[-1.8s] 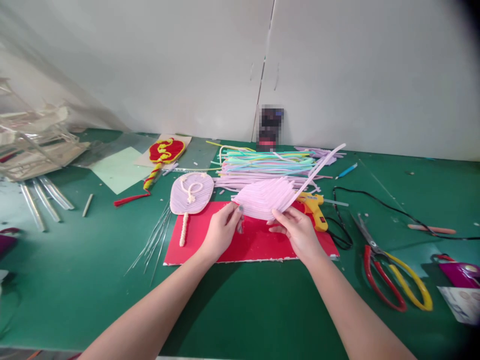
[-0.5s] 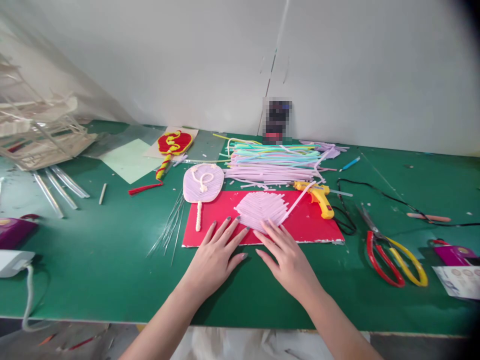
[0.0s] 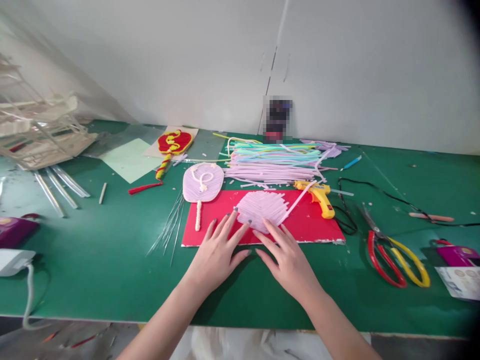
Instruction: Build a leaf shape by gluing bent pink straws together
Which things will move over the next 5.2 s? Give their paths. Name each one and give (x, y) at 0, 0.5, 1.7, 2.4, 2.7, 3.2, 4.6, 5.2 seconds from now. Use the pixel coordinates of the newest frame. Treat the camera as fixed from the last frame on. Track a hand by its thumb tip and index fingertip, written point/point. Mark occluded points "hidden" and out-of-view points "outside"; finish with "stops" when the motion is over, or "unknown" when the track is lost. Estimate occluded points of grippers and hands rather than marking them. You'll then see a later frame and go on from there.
pink straw leaf: (262, 210) (262, 209) (262, 210) (263, 210) (262, 211) (263, 209) (271, 208) (271, 206)
yellow hot glue gun: (319, 196) (319, 196) (319, 196) (319, 196) (319, 196) (319, 196) (357, 179) (327, 207)
left hand: (248, 251)/(250, 224) (239, 234)/(243, 217) (236, 211)/(236, 212) (237, 210)/(234, 214) (237, 210)/(240, 207) (261, 242)/(266, 223) (254, 207)/(265, 201) (267, 225)/(270, 226)
right hand: (262, 250)/(255, 233) (261, 251)/(255, 232) (262, 249)/(255, 232) (262, 249)/(255, 232) (266, 247)/(259, 230) (290, 235)/(287, 216) (351, 188)/(359, 190) (318, 224)/(331, 212)

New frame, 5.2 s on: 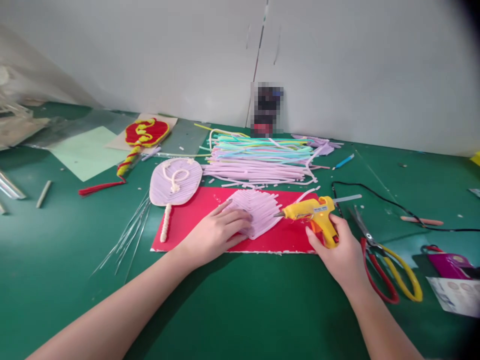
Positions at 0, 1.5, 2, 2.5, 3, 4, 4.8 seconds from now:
pink straw leaf: (253, 212) (248, 203) stops
yellow hot glue gun: (317, 213) (297, 210) stops
left hand: (247, 236)/(252, 236) (255, 251)/(260, 229) (252, 249)/(260, 232) (254, 248)/(261, 230) (246, 237)/(255, 225) (243, 230)/(255, 224) (246, 240)/(256, 230)
right hand: (306, 232)/(321, 218) (303, 226)/(310, 212) (302, 226)/(308, 213) (303, 226)/(306, 215) stops

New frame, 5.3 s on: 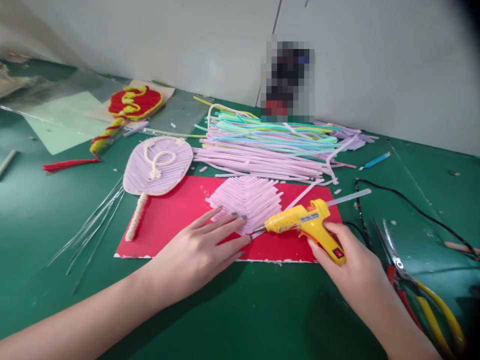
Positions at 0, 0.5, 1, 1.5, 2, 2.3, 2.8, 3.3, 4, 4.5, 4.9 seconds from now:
yellow hot glue gun: (308, 221) (313, 220) (319, 219) (323, 218) (327, 217) (330, 216) (336, 214) (335, 214) (371, 204) (369, 209) (371, 214)
long bent pink straw: (295, 201) (295, 201) (295, 201) (295, 201) (295, 201) (295, 201) (295, 201) (295, 201) (295, 201) (295, 201) (287, 213)
left hand: (236, 252)/(249, 241) (236, 252)/(250, 241) (236, 252)/(249, 242) (235, 252)/(250, 241) (236, 252)/(251, 241) (235, 253)/(249, 242) (236, 252)/(250, 241) (236, 251)/(250, 240) (234, 253)/(249, 242) (240, 248)/(249, 236) (253, 220)/(259, 226)
right hand: (315, 243)/(320, 228) (318, 242)/(325, 229) (323, 242)/(331, 227) (327, 240)/(335, 226) (329, 239)/(338, 226) (332, 237)/(342, 225) (336, 236)/(347, 224) (336, 235)/(346, 226) (353, 218)/(373, 219) (360, 215)/(375, 208) (296, 200)/(294, 195)

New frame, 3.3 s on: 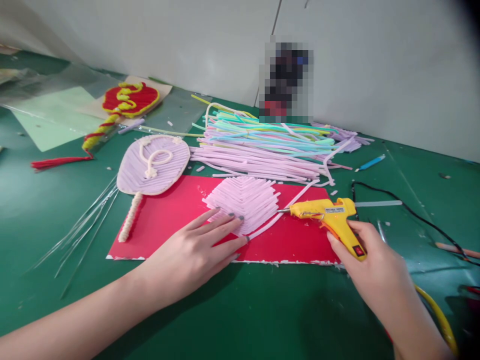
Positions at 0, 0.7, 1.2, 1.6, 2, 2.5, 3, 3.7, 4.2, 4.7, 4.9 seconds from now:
yellow hot glue gun: (331, 215) (366, 205) (365, 211) (366, 215) stops
left hand: (233, 252)/(246, 241) (231, 254)/(245, 243) (236, 249)/(246, 237) (250, 221)/(256, 227) (252, 220)/(258, 223) (256, 235)/(258, 224) (256, 236)/(258, 224) (255, 236)/(257, 224) (253, 235)/(266, 224) (254, 234)/(263, 217) (252, 235)/(263, 218)
right hand: (332, 236)/(341, 227) (348, 219)/(368, 220) (355, 217)/(370, 209) (293, 201)/(291, 196) (292, 202)/(293, 207) (291, 201)/(292, 205) (290, 200)/(292, 205) (279, 212)/(280, 209) (285, 208)/(284, 210) (276, 222)/(280, 208) (276, 222)/(280, 209)

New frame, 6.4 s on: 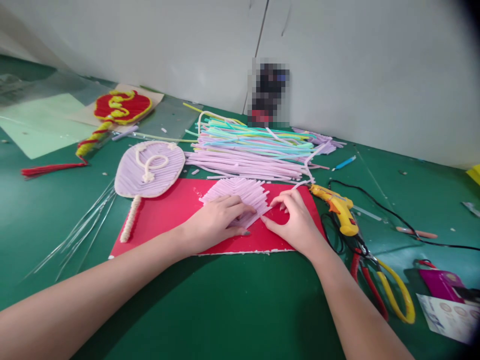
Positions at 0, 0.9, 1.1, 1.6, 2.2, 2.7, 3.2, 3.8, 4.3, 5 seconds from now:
left hand: (245, 229)/(254, 213) (242, 221)/(256, 216) (240, 227)/(255, 217) (239, 229)/(243, 227) (239, 227)/(241, 228) (236, 222)/(242, 228) (238, 227)/(242, 229) (241, 226)/(242, 228) (242, 229)/(242, 228) (243, 225)/(241, 226)

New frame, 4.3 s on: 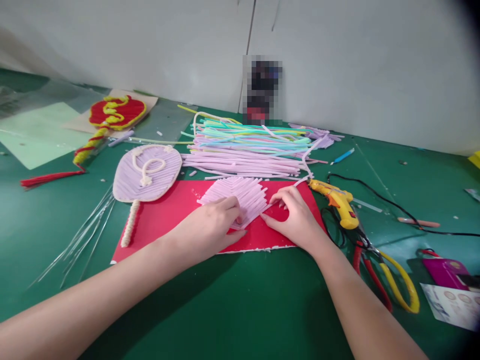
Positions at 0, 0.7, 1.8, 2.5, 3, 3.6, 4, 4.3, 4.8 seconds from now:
left hand: (242, 228)/(242, 226) (242, 223)/(241, 225) (245, 216)/(259, 207) stops
right hand: (265, 215)/(271, 205) (266, 215)/(271, 205) (274, 201)/(271, 201) (274, 202)/(271, 202) (274, 203)/(271, 204) (275, 205)/(271, 205) (274, 205)/(269, 205) stops

